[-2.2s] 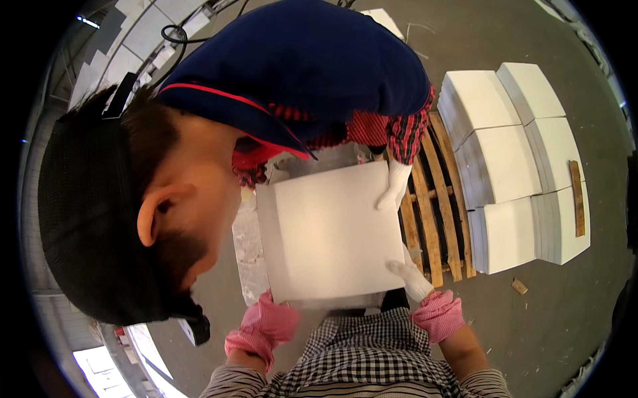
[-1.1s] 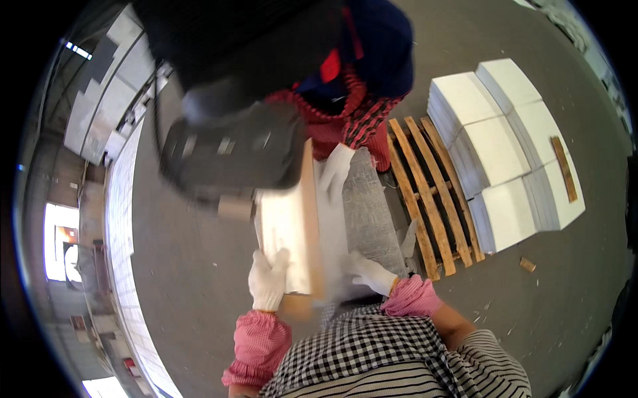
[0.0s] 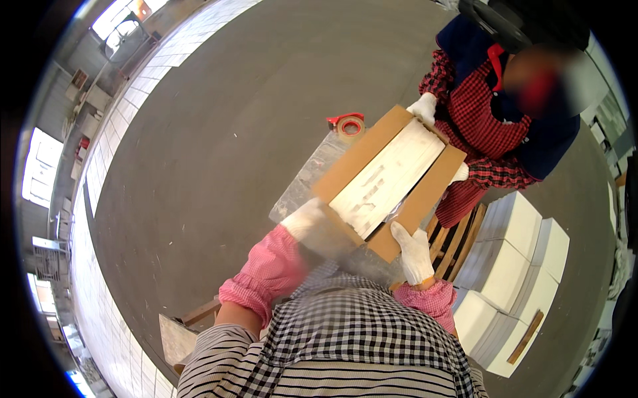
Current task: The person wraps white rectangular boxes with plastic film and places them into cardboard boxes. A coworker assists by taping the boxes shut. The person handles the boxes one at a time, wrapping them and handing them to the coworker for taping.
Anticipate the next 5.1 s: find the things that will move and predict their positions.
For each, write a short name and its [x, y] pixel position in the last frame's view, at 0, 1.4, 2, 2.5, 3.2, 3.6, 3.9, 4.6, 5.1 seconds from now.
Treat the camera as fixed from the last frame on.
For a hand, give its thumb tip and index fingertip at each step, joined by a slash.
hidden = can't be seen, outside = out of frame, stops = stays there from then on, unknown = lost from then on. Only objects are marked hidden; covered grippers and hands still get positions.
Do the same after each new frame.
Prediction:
white cardboard box: [387, 181] [398, 197] [408, 209] [400, 203] [375, 162] [368, 152] [367, 150] [368, 163] [373, 166]
left hand: [345, 213]/[350, 197] [373, 221]/[376, 205] [392, 210]/[388, 199] [404, 186]/[406, 179] [372, 148]/[375, 149] [364, 139]/[368, 145] [365, 138]/[371, 143] [378, 138]/[381, 145] [383, 136]/[386, 137]
right hand: [395, 223]/[388, 225] [377, 251]/[383, 220] [390, 263]/[397, 224] [404, 230]/[426, 200] [383, 189]/[407, 165] [376, 183]/[402, 156] [376, 180]/[403, 154] [322, 235]/[324, 232] [339, 237]/[343, 230]

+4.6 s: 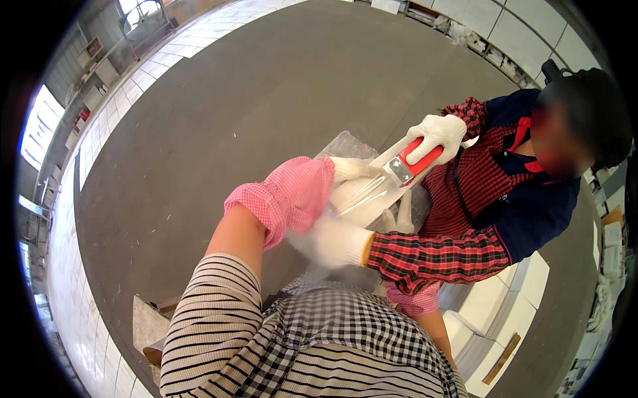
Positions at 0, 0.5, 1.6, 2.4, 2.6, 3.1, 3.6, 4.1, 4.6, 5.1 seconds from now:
white cardboard box: [371, 194] [373, 195] [382, 216] [385, 212] [390, 210] [387, 209] [381, 206] [391, 216] [401, 236] [399, 255]
left hand: [384, 175]/[383, 179] [386, 171]/[386, 171] [367, 229]/[366, 206] [353, 240]/[359, 213] [351, 215]/[350, 209] [353, 214]/[347, 209] [365, 203]/[360, 207] [379, 213]/[376, 206] [401, 250]/[401, 237] [363, 236]/[354, 240]
right hand: [325, 251]/[326, 248] [337, 253]/[340, 248] [384, 237]/[407, 218] [376, 236]/[400, 216] [373, 231]/[398, 216] [371, 230]/[393, 218] [371, 232]/[393, 221] [380, 241]/[399, 225] [427, 266]/[413, 259] [398, 290]/[403, 279]

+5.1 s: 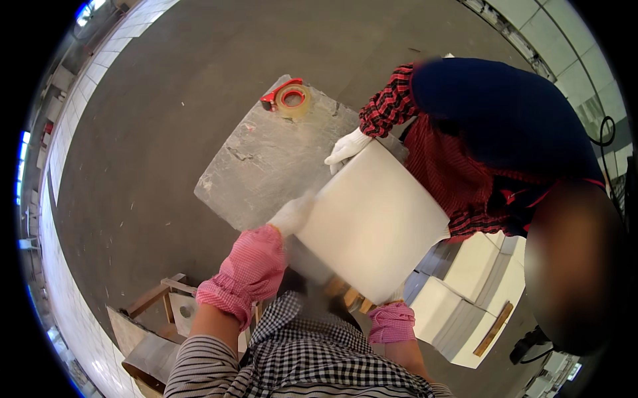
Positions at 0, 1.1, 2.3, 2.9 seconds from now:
white cardboard box: [371, 221] [417, 286] [424, 310] [427, 303]
left hand: [316, 197]/[308, 202] [379, 299]/[383, 287] [473, 273]/[475, 278] [464, 269]/[467, 276]
right hand: [372, 267]/[378, 252] [406, 364]/[410, 352] [396, 334]/[394, 326] [398, 327]/[394, 312]

